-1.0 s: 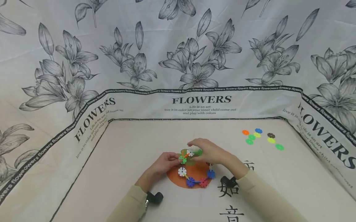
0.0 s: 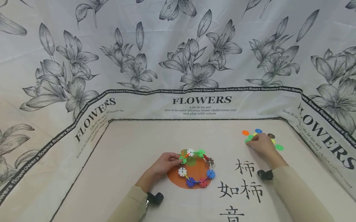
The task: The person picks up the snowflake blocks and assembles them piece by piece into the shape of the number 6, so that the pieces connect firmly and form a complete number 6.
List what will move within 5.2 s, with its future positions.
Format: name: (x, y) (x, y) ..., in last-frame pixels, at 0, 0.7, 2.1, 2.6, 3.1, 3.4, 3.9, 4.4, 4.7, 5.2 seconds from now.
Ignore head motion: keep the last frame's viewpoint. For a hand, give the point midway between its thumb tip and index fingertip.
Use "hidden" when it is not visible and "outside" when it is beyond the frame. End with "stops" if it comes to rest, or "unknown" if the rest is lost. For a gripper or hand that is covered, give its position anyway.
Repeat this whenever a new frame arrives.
green snowflake block: (248, 141) (228, 137) (183, 146) (182, 147) stops
right hand: (254, 141) (232, 137) (189, 144) (189, 145) (190, 146) (190, 146) (190, 146) (191, 146) (201, 144) (251, 133)

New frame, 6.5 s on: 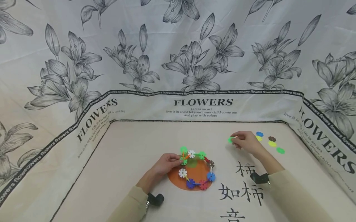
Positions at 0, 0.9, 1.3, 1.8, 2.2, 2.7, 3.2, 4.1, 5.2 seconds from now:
green snowflake block: (231, 140) (192, 144) (186, 142) (184, 143) (184, 144) stops
left hand: (189, 161) (189, 160) (189, 161) (189, 161) (189, 160) (188, 159) (188, 158) (189, 153) (189, 151)
right hand: (236, 138) (198, 141) (192, 139) (190, 139) (190, 140) (191, 141) stops

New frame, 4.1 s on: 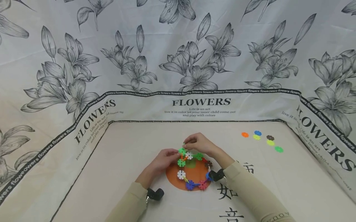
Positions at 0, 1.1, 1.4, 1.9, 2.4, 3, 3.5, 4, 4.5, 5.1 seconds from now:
orange snowflake block: (245, 134) (245, 134) (245, 134) (245, 134) (245, 134) (244, 134) (237, 137) (212, 138) (191, 139) (184, 141)
right hand: (189, 145) (189, 144) (189, 146) (195, 141) (238, 132) (251, 135) (243, 136) (218, 137) (199, 137) (191, 139)

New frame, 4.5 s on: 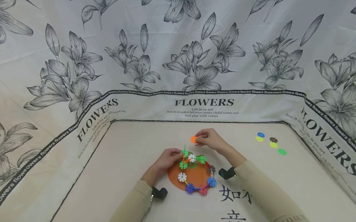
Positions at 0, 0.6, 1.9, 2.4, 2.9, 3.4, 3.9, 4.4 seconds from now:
orange snowflake block: (194, 140) (187, 141) (184, 144) (184, 145) (183, 146) (182, 146) (182, 146) (184, 148)
right hand: (201, 138) (194, 139) (192, 142) (193, 144) (233, 141) (279, 142) unknown

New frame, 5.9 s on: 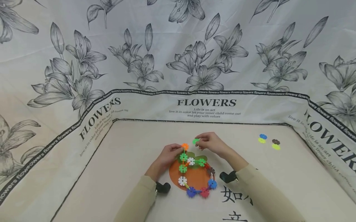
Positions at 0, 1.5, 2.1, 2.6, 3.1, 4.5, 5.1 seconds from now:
green snowflake block: (196, 142) (189, 145) stops
yellow snowflake block: (276, 147) (276, 147) (276, 147) (276, 147) hidden (272, 147) (230, 141)
right hand: (202, 140) (195, 144) (200, 143) (235, 140) (274, 140) (279, 146) (237, 139)

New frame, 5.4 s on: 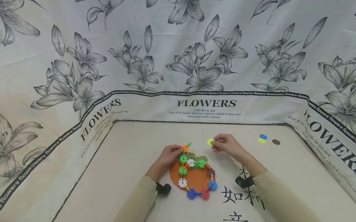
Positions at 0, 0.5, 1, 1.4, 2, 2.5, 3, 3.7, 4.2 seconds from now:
yellow snowflake block: (211, 142) (197, 141) (193, 143) stops
yellow snowflake block: (262, 141) (262, 141) (262, 141) (262, 141) (262, 141) (262, 140) (262, 140) (261, 140) (253, 140)
right hand: (218, 143) (203, 140) (200, 141) (199, 142) (205, 140) (247, 135) (270, 140) (270, 141) (260, 141)

